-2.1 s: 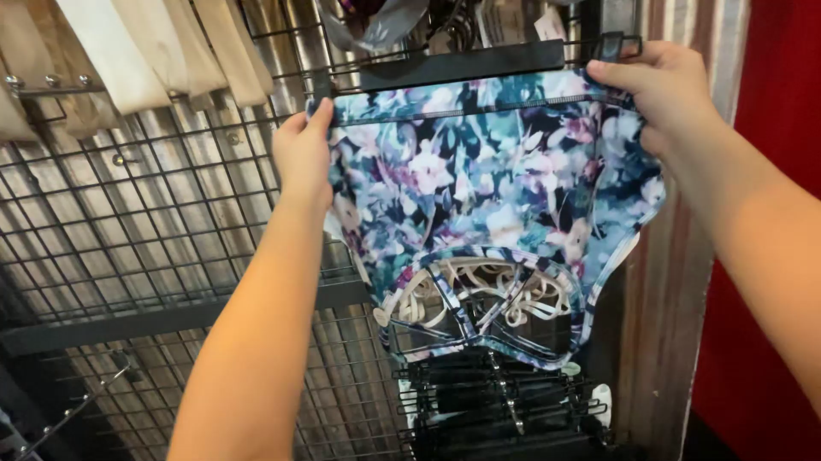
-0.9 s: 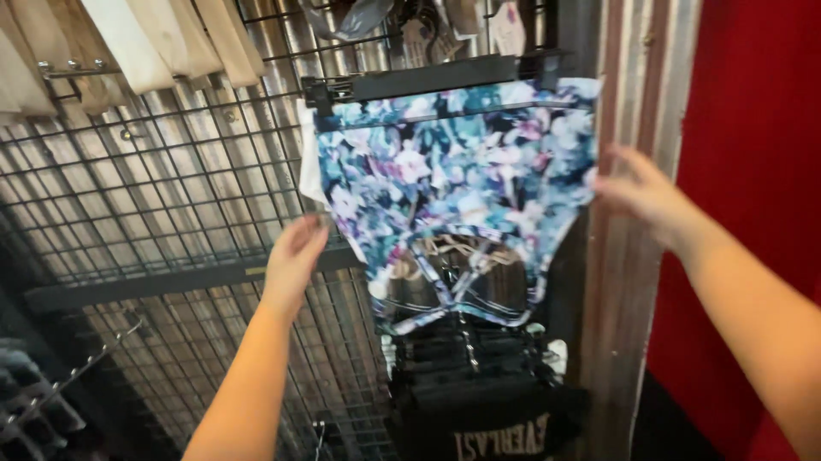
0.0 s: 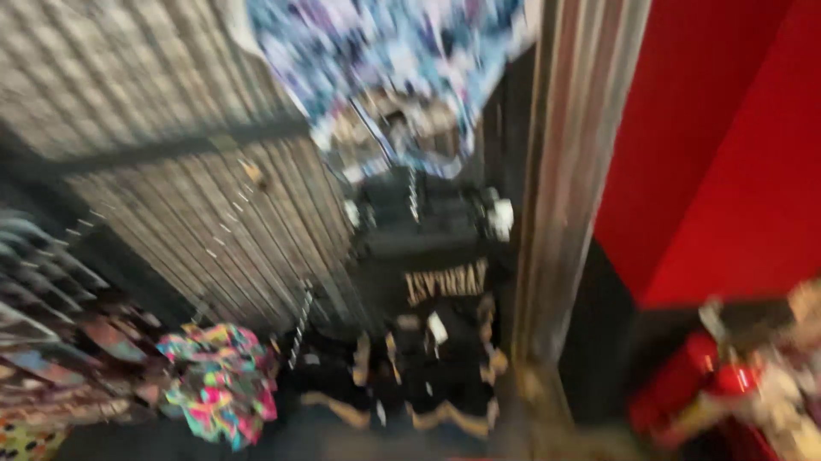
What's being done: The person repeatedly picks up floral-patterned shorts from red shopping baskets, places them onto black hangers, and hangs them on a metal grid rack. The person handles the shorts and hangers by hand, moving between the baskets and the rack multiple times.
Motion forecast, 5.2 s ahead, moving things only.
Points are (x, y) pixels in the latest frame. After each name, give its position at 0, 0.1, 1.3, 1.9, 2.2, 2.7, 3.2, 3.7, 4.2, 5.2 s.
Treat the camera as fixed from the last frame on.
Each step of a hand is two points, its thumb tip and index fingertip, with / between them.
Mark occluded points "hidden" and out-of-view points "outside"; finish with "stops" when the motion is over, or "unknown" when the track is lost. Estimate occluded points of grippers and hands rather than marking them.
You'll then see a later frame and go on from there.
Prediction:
right hand: (614, 421)/(613, 400) outside outside outside outside outside outside outside outside outside

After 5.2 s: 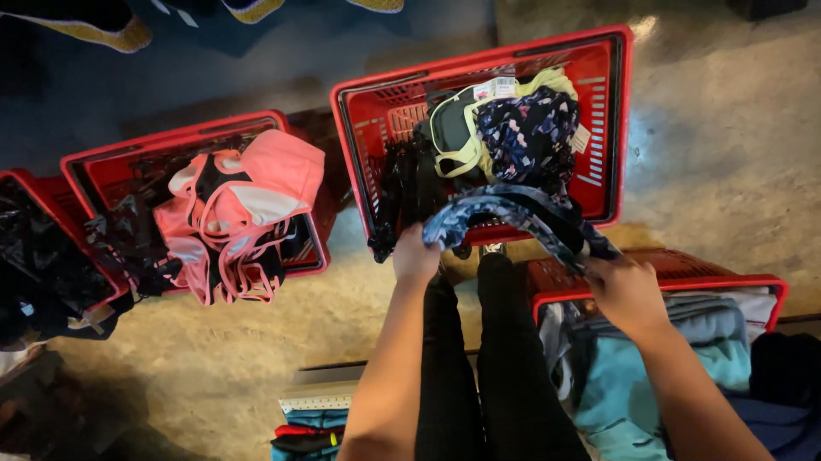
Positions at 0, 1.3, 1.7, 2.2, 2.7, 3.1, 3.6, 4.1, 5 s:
blue floral garment: (520, 211) (521, 190) (546, 195) (557, 198) (550, 212) (580, 251) hidden hidden hidden
black clip hanger: hidden (422, 199) (419, 205) (506, 174) (466, 203) (466, 189) outside (620, 68) hidden
left hand: (436, 242)/(426, 236) (445, 238)/(440, 225) (432, 231)/(425, 219) (525, 236)/(504, 229) (510, 221)/(487, 219) (497, 271)/(498, 267) (643, 327)/(666, 255) (365, 353)/(391, 274) unknown
right hand: (591, 275)/(589, 269) (500, 224)/(488, 195) (522, 242)/(520, 200) (534, 263)/(541, 218) (502, 363)/(488, 274) (617, 377)/(539, 338) unknown

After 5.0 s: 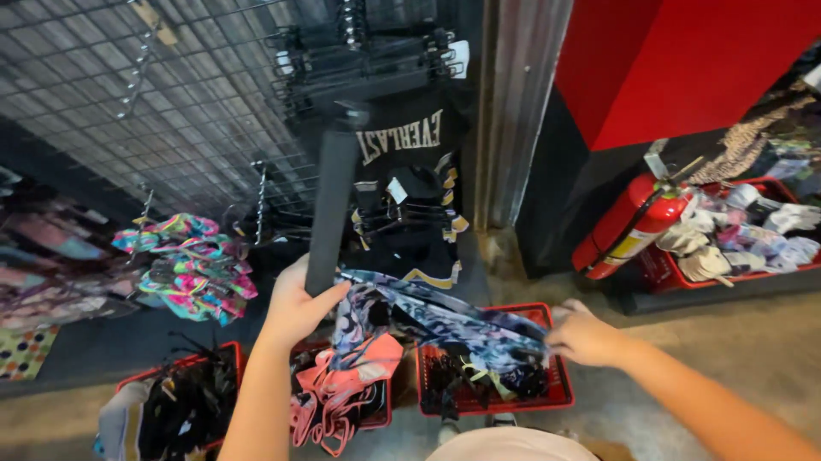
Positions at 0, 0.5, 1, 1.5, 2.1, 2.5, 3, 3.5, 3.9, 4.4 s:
blue floral garment: (436, 320) (461, 321) (506, 310) (462, 285) (442, 288) (402, 299) (395, 323) (458, 339) (464, 311) (446, 306)
black clip hanger: (331, 211) (394, 274) (432, 339) (444, 194) (407, 159) (304, 177) (412, 180) (415, 205) (438, 230) (420, 220)
left hand: (348, 291)/(335, 288) (388, 356)/(386, 338) (435, 359)/(436, 353) (469, 276)/(440, 272) (425, 254)/(406, 249) (338, 269)/(320, 267) (398, 267)/(387, 265) (383, 250)/(369, 249) (402, 251)/(401, 232) (414, 253)/(421, 254)
right hand: (548, 354)/(559, 352) (564, 265)/(559, 266) (514, 260)/(501, 216) (492, 274)/(474, 271) (469, 297)/(479, 293) (493, 296)/(496, 289) (409, 289)/(403, 250) (399, 287)/(408, 281) (417, 256)/(423, 253) (424, 245)/(433, 243)

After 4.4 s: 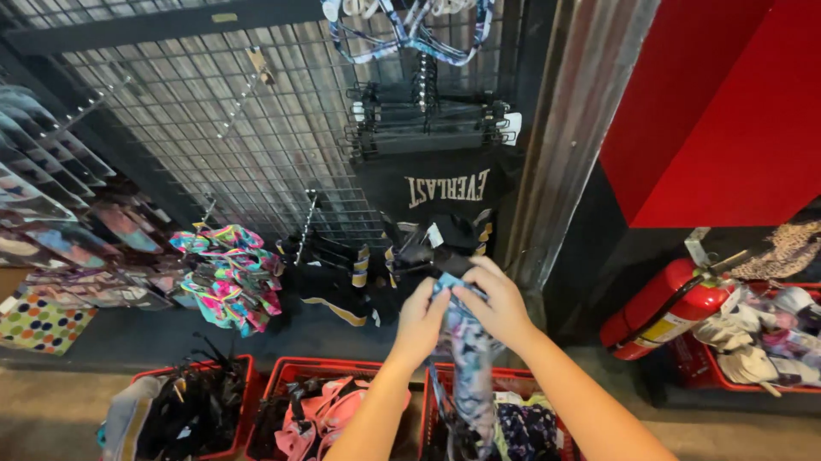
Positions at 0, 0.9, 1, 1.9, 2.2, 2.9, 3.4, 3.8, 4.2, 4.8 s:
blue floral garment: (468, 352) (424, 358) (424, 358) (423, 349) (427, 347) (444, 359) (441, 367) (422, 351) (440, 347) (433, 355)
black clip hanger: (455, 264) (443, 294) (440, 296) (450, 300) (454, 311) (468, 286) (501, 293) (464, 300) (436, 282) (425, 284)
left hand: (444, 295)/(450, 296) (398, 284)/(404, 288) (399, 283)/(403, 292) (410, 282)/(415, 292) (420, 285)/(426, 294) (422, 296)/(427, 306) (401, 299)/(411, 290) (403, 288)/(406, 290) (449, 302)/(445, 304) (428, 308)/(431, 317)
right hand: (456, 288)/(465, 288) (455, 310)/(456, 284) (447, 320)/(452, 297) (451, 274)/(440, 269) (459, 252)/(451, 265) (477, 246)/(469, 272) (679, 254)/(627, 278) (596, 271)/(596, 270) (445, 277)/(429, 267) (427, 279)/(421, 274)

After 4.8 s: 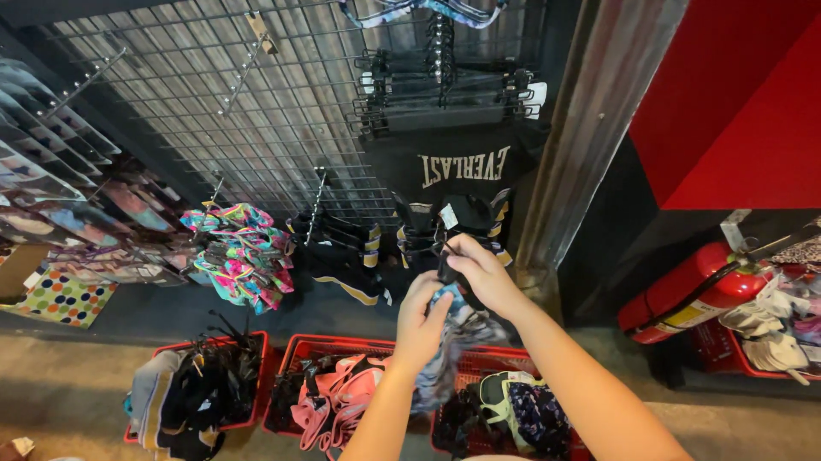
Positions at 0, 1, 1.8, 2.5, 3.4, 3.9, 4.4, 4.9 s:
blue floral garment: (452, 339) (443, 349) (445, 358) (436, 348) (418, 336) (444, 353) (434, 348) (432, 348)
black clip hanger: (446, 266) (458, 272) (442, 272) (462, 275) (398, 300) (423, 298) (412, 311) (410, 311)
left hand: (449, 291)/(451, 300) (436, 280)/(440, 290) (445, 284)/(436, 274) (417, 276)/(411, 268) (305, 319)/(308, 310) (327, 314)/(328, 304) (337, 304)/(328, 309) (326, 313)/(316, 321)
right hand: (449, 261)/(442, 255) (472, 232)/(468, 261) (453, 232)/(450, 258) (424, 316)/(421, 276) (513, 322)/(501, 292) (512, 299)/(504, 285) (508, 313)/(515, 313) (514, 299)/(520, 306)

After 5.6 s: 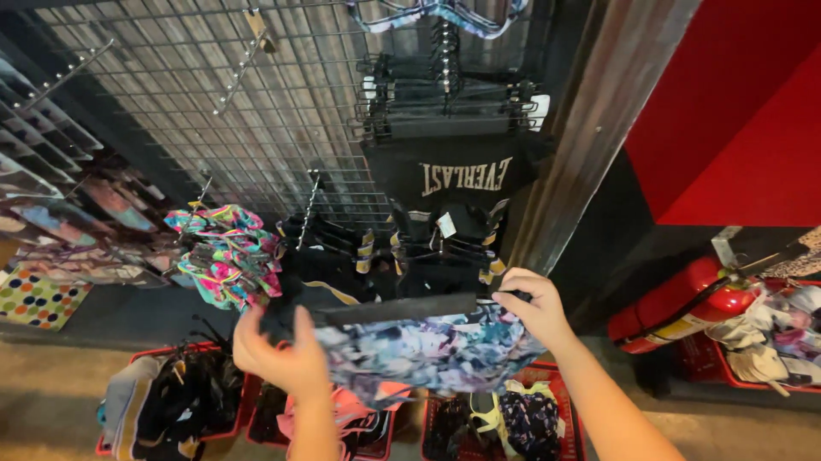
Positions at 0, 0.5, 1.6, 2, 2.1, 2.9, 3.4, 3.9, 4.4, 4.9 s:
blue floral garment: (423, 352) (464, 347) (542, 361) (536, 368) (535, 369) (390, 313) (424, 314) (454, 400) (450, 317) (438, 297)
black clip hanger: (395, 310) (433, 318) (491, 307) (482, 305) (482, 308) (488, 272) (559, 247) (549, 320) (521, 235) (483, 190)
left hand: (304, 316)/(281, 312) (522, 322)/(501, 275) (463, 277)/(481, 289) (458, 269)/(465, 292) (459, 268)/(463, 297) (473, 216)/(484, 259) (570, 231)/(570, 202) (471, 322)/(475, 295) (443, 267)/(432, 267) (407, 228)/(397, 236)
right hand: (498, 298)/(501, 299) (490, 294)/(502, 296) (485, 319)/(479, 283) (526, 331)/(503, 279) (539, 324)/(524, 296) (454, 365)/(457, 347) (441, 355)/(443, 341) (441, 333)/(440, 322) (432, 334)/(456, 284) (461, 307)/(461, 293)

